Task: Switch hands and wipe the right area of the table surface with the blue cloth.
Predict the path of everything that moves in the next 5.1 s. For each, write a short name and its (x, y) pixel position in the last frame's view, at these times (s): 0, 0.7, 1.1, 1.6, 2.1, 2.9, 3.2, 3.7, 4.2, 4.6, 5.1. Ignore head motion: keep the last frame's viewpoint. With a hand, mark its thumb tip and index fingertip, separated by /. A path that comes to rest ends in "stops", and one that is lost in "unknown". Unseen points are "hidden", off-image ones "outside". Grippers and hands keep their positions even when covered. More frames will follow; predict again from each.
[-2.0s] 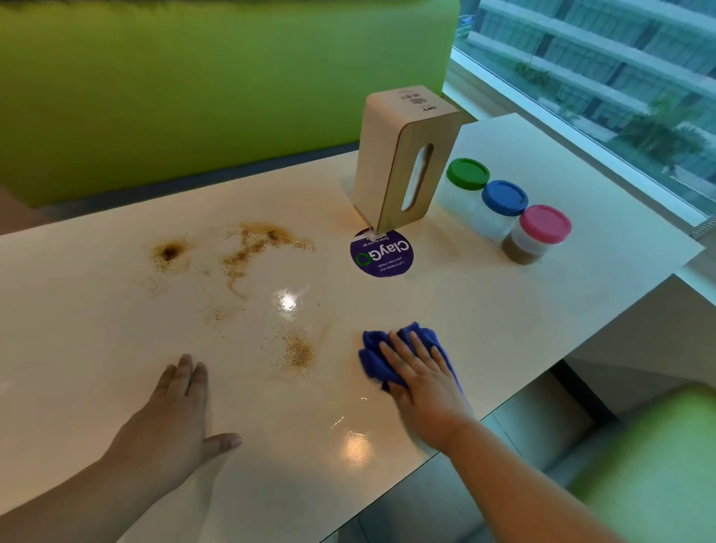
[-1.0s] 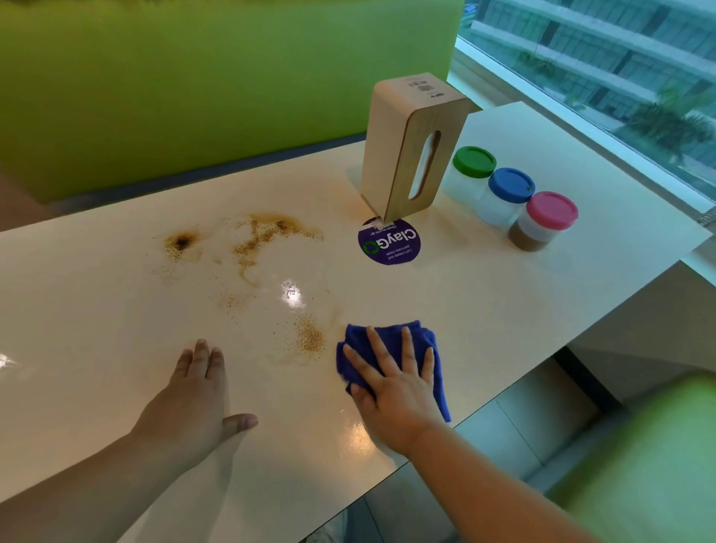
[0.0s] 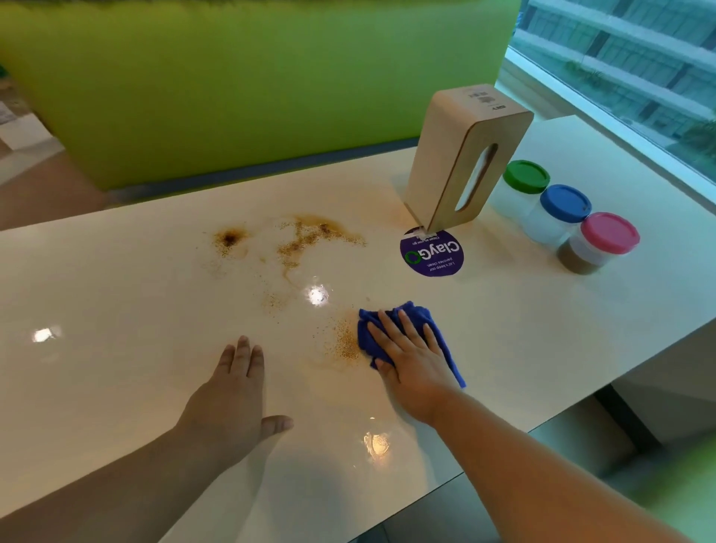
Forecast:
blue cloth: (407, 341) (408, 303) (448, 334) (409, 405) (365, 409) (353, 395) (377, 367) (329, 390) (315, 387) (324, 366) (362, 327)
left hand: (301, 409)/(258, 336) (299, 410)/(260, 336) (300, 408)/(258, 336) (302, 408)/(259, 334) (266, 397)/(225, 328) (255, 420)/(208, 342) stops
right hand: (378, 353)/(373, 316) (375, 310)/(376, 281) (412, 339)/(414, 305) (369, 442)/(359, 392) (332, 455)/(322, 409) (321, 434)/(309, 391) (340, 382)/(338, 340) (290, 426)/(284, 384) (276, 416)/(268, 369) (289, 392)/(281, 349) (332, 336)/(330, 302)

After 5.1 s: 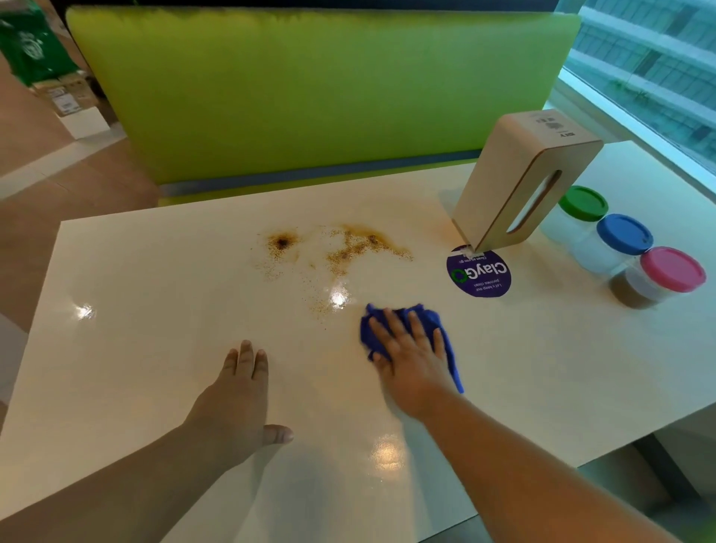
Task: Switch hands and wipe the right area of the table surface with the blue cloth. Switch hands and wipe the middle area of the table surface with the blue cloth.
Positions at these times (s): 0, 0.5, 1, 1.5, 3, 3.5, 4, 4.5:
blue cloth: (408, 341) (425, 307) (488, 319) (449, 368) (285, 379) (236, 362) (263, 343) (280, 332)
left hand: (301, 422)/(261, 340) (301, 424)/(263, 342) (300, 423)/(264, 341) (302, 422)/(261, 340) (125, 406)/(137, 383) (150, 370)/(172, 346) (286, 337)/(274, 307) (301, 343)/(300, 316)
right hand: (378, 348)/(377, 314) (396, 312)/(400, 283) (455, 315)/(463, 288) (417, 377)/(414, 340) (252, 400)/(252, 360) (199, 386)/(208, 346) (394, 306)/(400, 281) (423, 303)/(424, 281)

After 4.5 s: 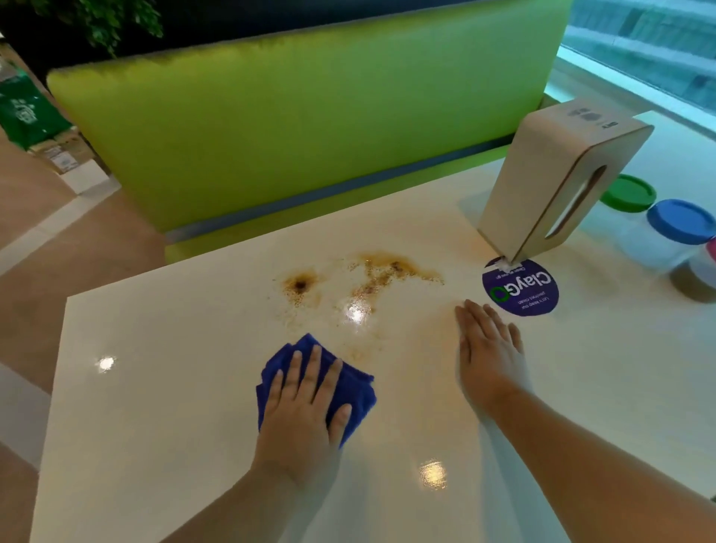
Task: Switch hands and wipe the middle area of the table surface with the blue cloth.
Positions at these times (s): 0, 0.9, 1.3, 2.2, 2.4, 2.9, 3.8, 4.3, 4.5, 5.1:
blue cloth: (314, 391) (345, 396) (345, 379) (367, 368) (378, 368) (380, 346) (358, 346) (352, 354) (332, 342) (283, 361)
left hand: (341, 402)/(333, 368) (369, 418)/(377, 374) (368, 397)/(375, 355) (398, 389)/(401, 348) (407, 385)/(414, 343) (411, 361)/(411, 320) (391, 356)/(377, 308) (385, 363)/(369, 317) (366, 346)/(343, 304) (316, 366)/(298, 324)

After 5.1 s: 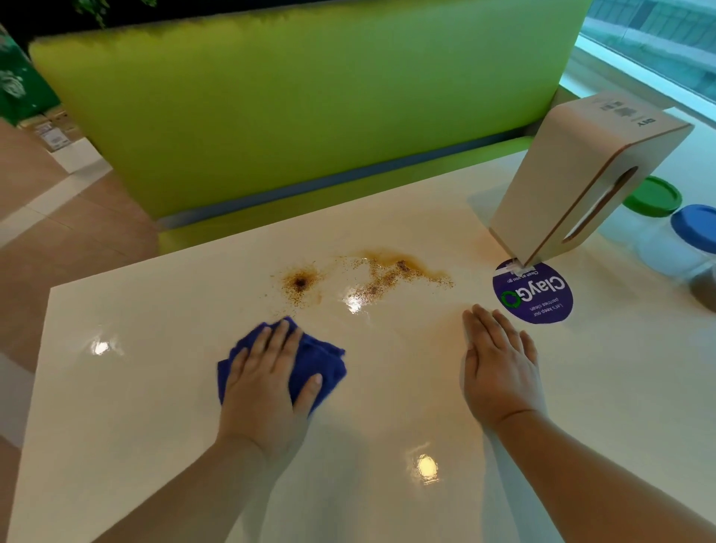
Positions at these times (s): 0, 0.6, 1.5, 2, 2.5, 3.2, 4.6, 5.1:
blue cloth: (281, 366) (265, 368) (226, 328) (263, 340) (268, 341) (253, 307) (247, 291) (261, 283)
left hand: (316, 372)/(297, 326) (294, 376)/(289, 331) (259, 327)/(247, 291) (294, 348)/(290, 305) (297, 350)/(293, 306) (280, 319)/(278, 275) (284, 284)/(275, 252) (298, 274)/(298, 243)
right hand: (476, 345)/(471, 312) (473, 346)/(470, 314) (417, 334)/(420, 308) stops

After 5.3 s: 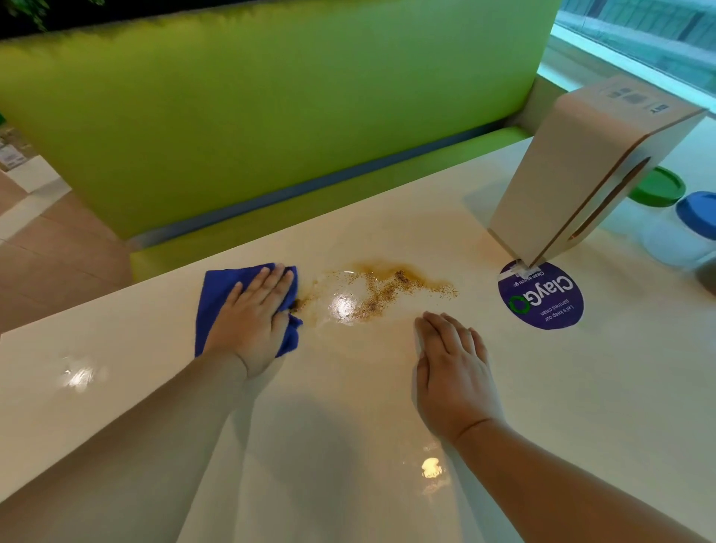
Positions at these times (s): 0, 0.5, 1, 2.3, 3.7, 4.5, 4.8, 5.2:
blue cloth: (247, 312) (257, 328) (248, 336) (263, 351) (281, 293) (296, 299) (292, 302) (296, 328)
left hand: (282, 303)/(287, 266) (294, 317)/(292, 277) (283, 328)/(281, 288) (303, 350)/(306, 305) (321, 285)/(311, 250) (340, 291)/(323, 255) (332, 292)/(311, 258) (335, 314)/(314, 277)

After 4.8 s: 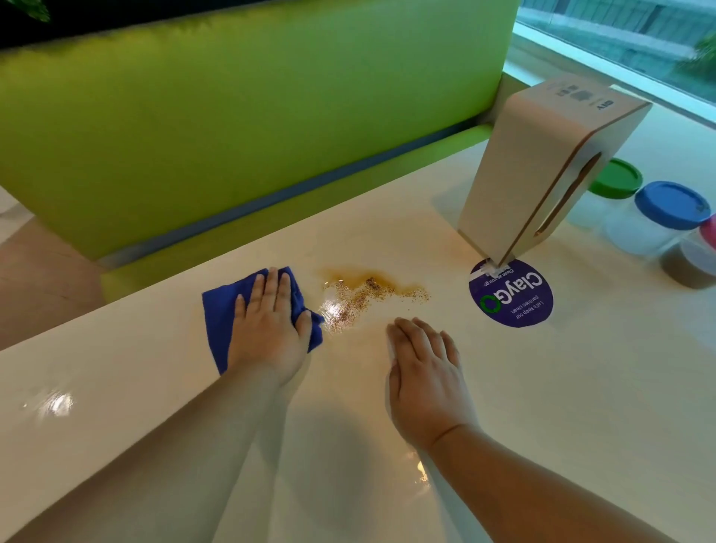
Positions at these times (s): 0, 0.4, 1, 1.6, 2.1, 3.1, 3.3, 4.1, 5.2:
blue cloth: (261, 317) (266, 344) (282, 369) (290, 377) (288, 344) (309, 354) (313, 351) (315, 336) (311, 332)
left hand: (301, 305)/(279, 270) (305, 327)/(282, 290) (328, 363)/(321, 314) (334, 378)/(335, 327) (331, 336)/(323, 292) (358, 346)/(344, 300) (357, 346)/(345, 299) (358, 331)/(348, 294) (347, 328)/(356, 299)
right hand: (398, 360)/(394, 328) (399, 361)/(394, 327) (399, 361)/(395, 328) (398, 360)/(395, 327) (397, 361)/(394, 327) (449, 332)/(458, 301) stops

